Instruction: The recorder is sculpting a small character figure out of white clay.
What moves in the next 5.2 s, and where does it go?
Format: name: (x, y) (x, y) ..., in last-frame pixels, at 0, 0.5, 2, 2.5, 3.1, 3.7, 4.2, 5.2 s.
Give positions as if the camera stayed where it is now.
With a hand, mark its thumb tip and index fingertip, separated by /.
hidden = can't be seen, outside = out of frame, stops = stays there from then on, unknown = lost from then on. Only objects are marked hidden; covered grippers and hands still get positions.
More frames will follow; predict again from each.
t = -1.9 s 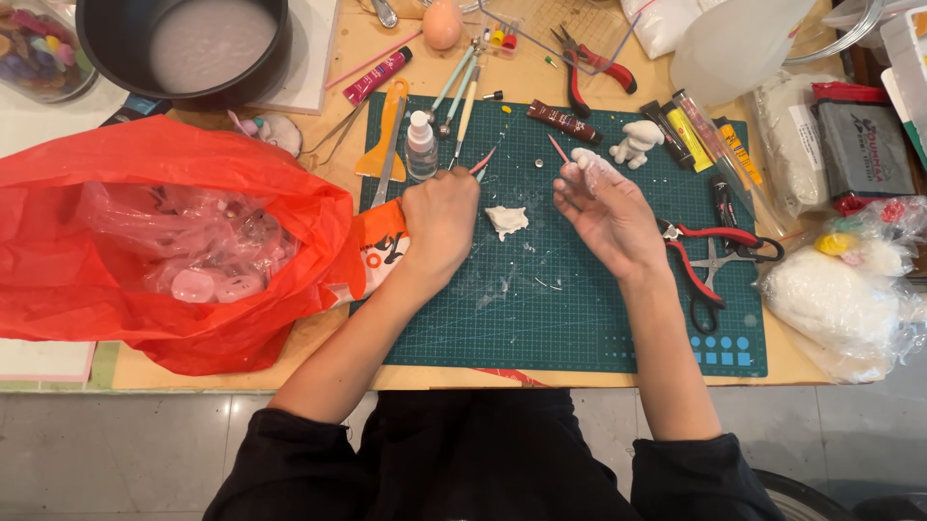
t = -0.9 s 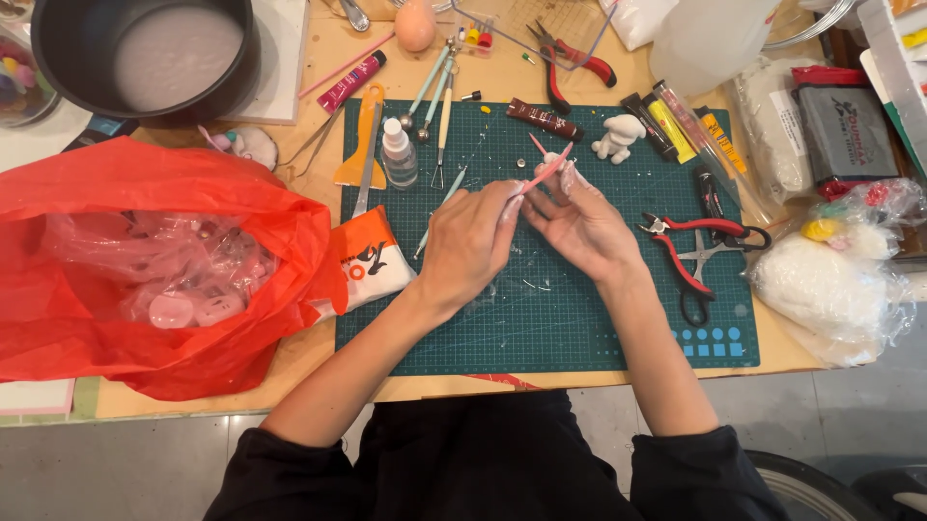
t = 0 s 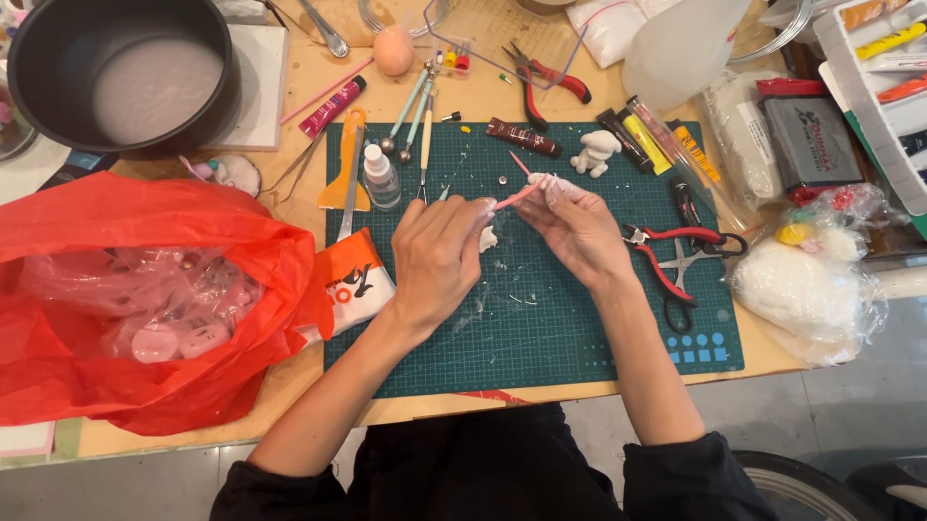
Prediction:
pink sculpting tool with curved blade: (510, 200) (510, 203) (515, 205) (514, 204) (504, 201) (498, 221) (494, 227) (495, 231)
small white clay piece being sculpted: (537, 181) (538, 183) (541, 179) (542, 182) (541, 176) (519, 212) stops
left hand: (485, 219)/(487, 204) (485, 222)/(489, 206) (489, 221)/(492, 211) (482, 221)/(491, 206) (482, 214)/(489, 205) (501, 223)/(509, 204) (497, 227)/(501, 209) (497, 228)/(503, 210)
right hand: (553, 187)/(534, 184) (551, 189)/(533, 184) (559, 189)/(535, 185) (558, 189)/(532, 187) (560, 187)/(536, 181) (530, 221)/(515, 217) stops

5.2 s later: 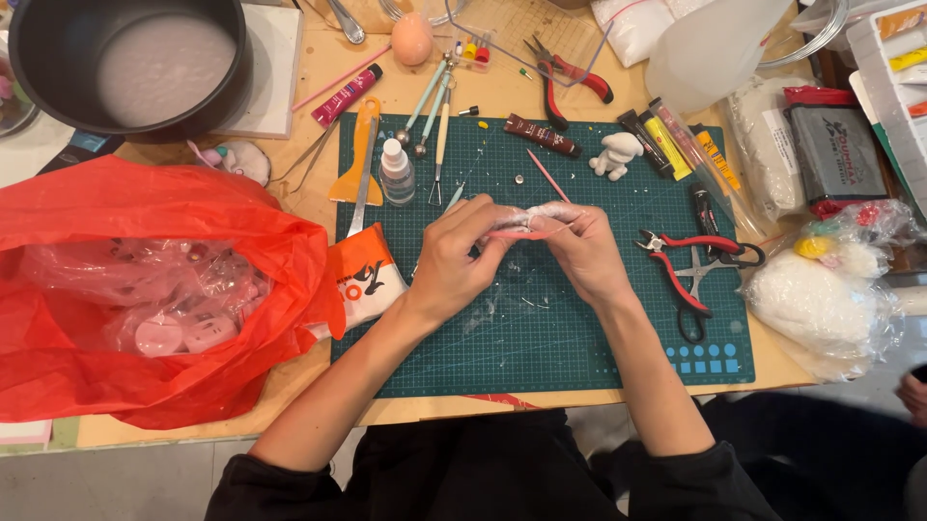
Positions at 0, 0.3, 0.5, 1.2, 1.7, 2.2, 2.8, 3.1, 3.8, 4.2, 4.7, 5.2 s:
pink sculpting tool with curved blade: (507, 234) (503, 231) (502, 230) (501, 233) (506, 195) (515, 222) (517, 227) (514, 223) (506, 222) (512, 231) (499, 205) (494, 222)
small white clay piece being sculpted: (527, 220) (525, 218) (525, 218) (527, 219) (535, 228) (535, 236) (536, 238) (533, 234) (535, 234) (540, 235) (533, 225) (527, 219)
left hand: (509, 232)/(516, 214) (506, 228)/(512, 210) (506, 228)/(509, 212) (505, 228)/(516, 211) (486, 203)/(497, 202) (499, 219)/(503, 219) (498, 225)/(502, 223) (495, 224)/(497, 225) (490, 214)/(495, 212) (484, 219)/(499, 217) (482, 202)/(489, 201) (504, 228)/(510, 216)
right hand: (538, 222)/(526, 219) (537, 225)/(519, 219) (536, 227)/(522, 223) (532, 227)/(520, 222) (545, 228)/(528, 232) (545, 239)/(530, 241) (543, 239)/(529, 243) (539, 236)/(527, 241) (543, 232)/(531, 234) (547, 239)/(533, 249) (546, 229)/(531, 237) (537, 224)/(516, 223)

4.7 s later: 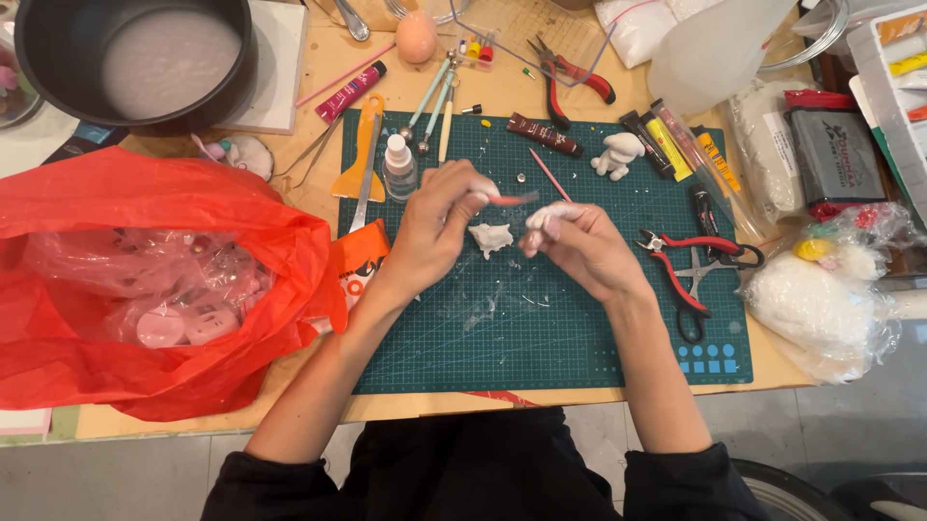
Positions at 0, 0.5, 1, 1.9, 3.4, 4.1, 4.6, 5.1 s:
pink sculpting tool with curved blade: (503, 200) (497, 217) (501, 203) (516, 206) (514, 201) (405, 205) stops
small white clay piece being sculpted: (536, 221) (529, 215) (528, 213) (541, 201) (537, 205) (533, 216) (530, 217) (526, 211)
left hand: (485, 197)/(492, 196) (507, 223)/(513, 212) (522, 226)/(523, 185) (494, 210)/(513, 195) (499, 203)/(505, 190) (517, 218)/(520, 193) (523, 230)/(518, 212) (512, 222)/(513, 207)
right hand: (548, 226)/(533, 233) (540, 220)/(518, 219) (541, 215)/(519, 215) (556, 203)/(535, 206) (551, 205)/(533, 207) (549, 216)/(534, 222) (545, 207)/(530, 216) (537, 213)/(519, 221)

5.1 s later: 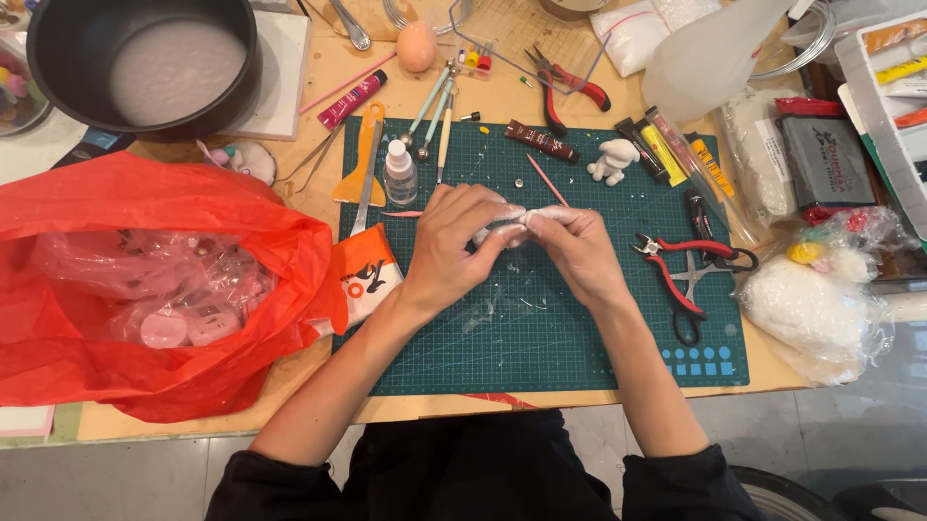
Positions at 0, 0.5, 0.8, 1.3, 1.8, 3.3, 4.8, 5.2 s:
thin pink sculpting stick: (547, 181) (547, 181) (547, 181) (547, 181) (547, 181) (547, 181) (547, 181) (581, 218)
small white clay piece being sculpted: (524, 219) (522, 221) (519, 228) (520, 225) (517, 221) (519, 220) (518, 215) (662, 190)
left hand: (510, 230)/(512, 215) (510, 225)/(512, 212) (511, 230)/(514, 227) (511, 230)/(515, 216) (508, 225)/(513, 215) (510, 223)/(511, 215) (510, 218)/(508, 211) (551, 206)/(571, 192)
right hand: (535, 221)/(518, 229) (534, 224)/(522, 221) (528, 235)/(516, 236) (533, 229)/(520, 228) (528, 224)/(513, 223) (527, 227)/(516, 220) (523, 222)/(510, 205) (671, 197)/(660, 185)

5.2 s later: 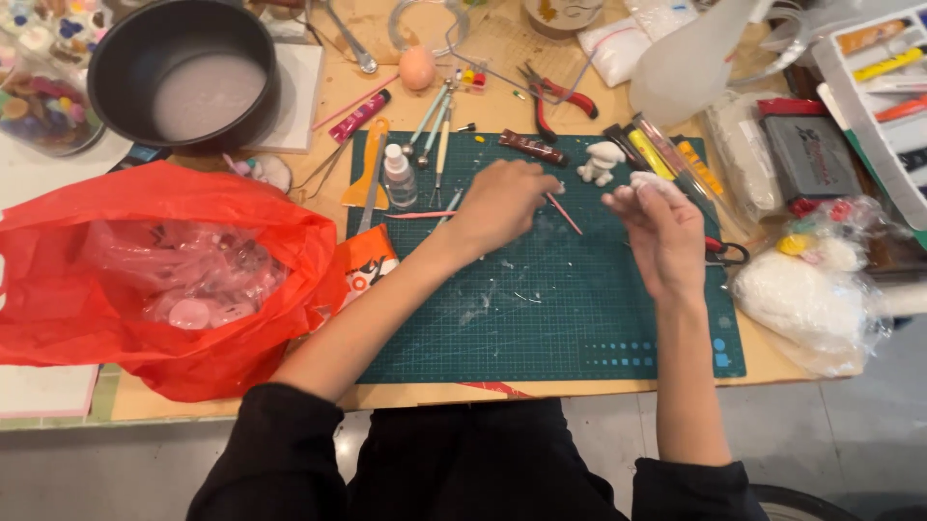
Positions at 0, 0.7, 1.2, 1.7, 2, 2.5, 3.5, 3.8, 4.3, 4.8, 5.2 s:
thin pink sculpting stick: (563, 213) (528, 149) (475, 151) (491, 142) (505, 158) (508, 161) (507, 163) (506, 159) (509, 162) (513, 175) (506, 176)
small white clay piece being sculpted: (637, 184) (614, 183) (510, 158) (509, 167) (529, 165) (532, 162) (534, 161) (537, 162) (537, 165) (543, 178) (545, 182)
left hand: (538, 206)/(555, 191) (528, 151)/(533, 144) (473, 184)/(473, 156) (474, 187)/(479, 148) (483, 197)/(495, 167) (485, 204)/(497, 171) (492, 213)/(500, 176) (492, 203)/(501, 174) (485, 196)/(493, 180) (477, 199)/(490, 186) (472, 201)/(486, 183)
right hand: (646, 189)/(635, 179) (622, 194)/(611, 181) (513, 169)/(507, 159) (514, 176)/(508, 166) (529, 175)/(524, 166) (535, 170)/(528, 161) (538, 169)/(530, 161) (546, 165)/(533, 161) (557, 167)/(543, 167) (556, 169)/(543, 183) (555, 173)/(546, 184)

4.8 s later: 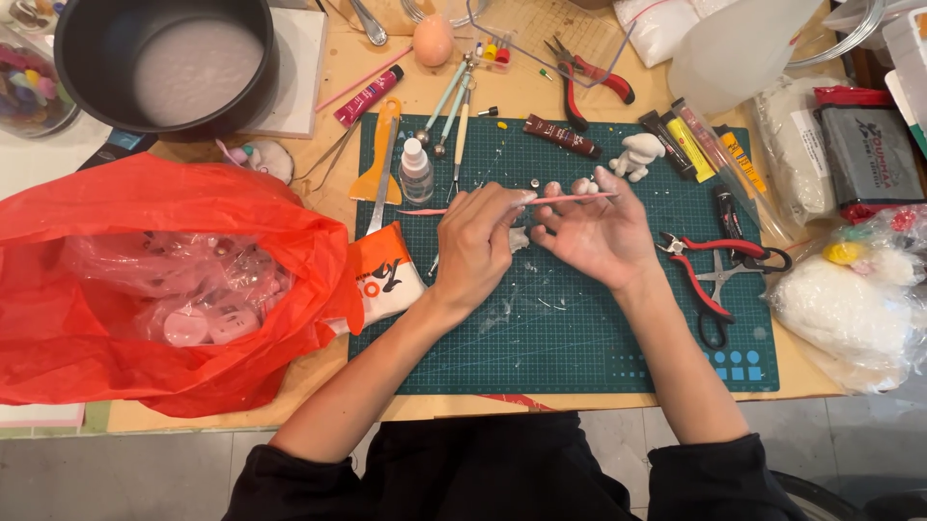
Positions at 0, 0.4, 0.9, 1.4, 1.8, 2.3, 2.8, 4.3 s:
thin pink sculpting stick: (565, 198) (557, 200) (553, 201) (554, 200) (552, 191) (514, 167) (480, 170) (480, 170)
small white clay piece being sculpted: (585, 187) (585, 190) (581, 194) (580, 195) (582, 181) (582, 177) (542, 201) (533, 211)
left hand: (509, 209)/(527, 196) (504, 210)/(523, 193) (499, 211)/(520, 192) (499, 208)/(519, 190) (501, 201)/(514, 187) (520, 197)/(516, 167) (525, 211)/(531, 197) (523, 211)/(526, 207)
right hand: (601, 176)/(586, 194) (597, 179)/(587, 192) (591, 186)/(580, 195) (586, 189)/(585, 205) (603, 175)/(586, 189) (597, 178)/(581, 177) (551, 206)/(534, 205) (543, 219)/(532, 215)

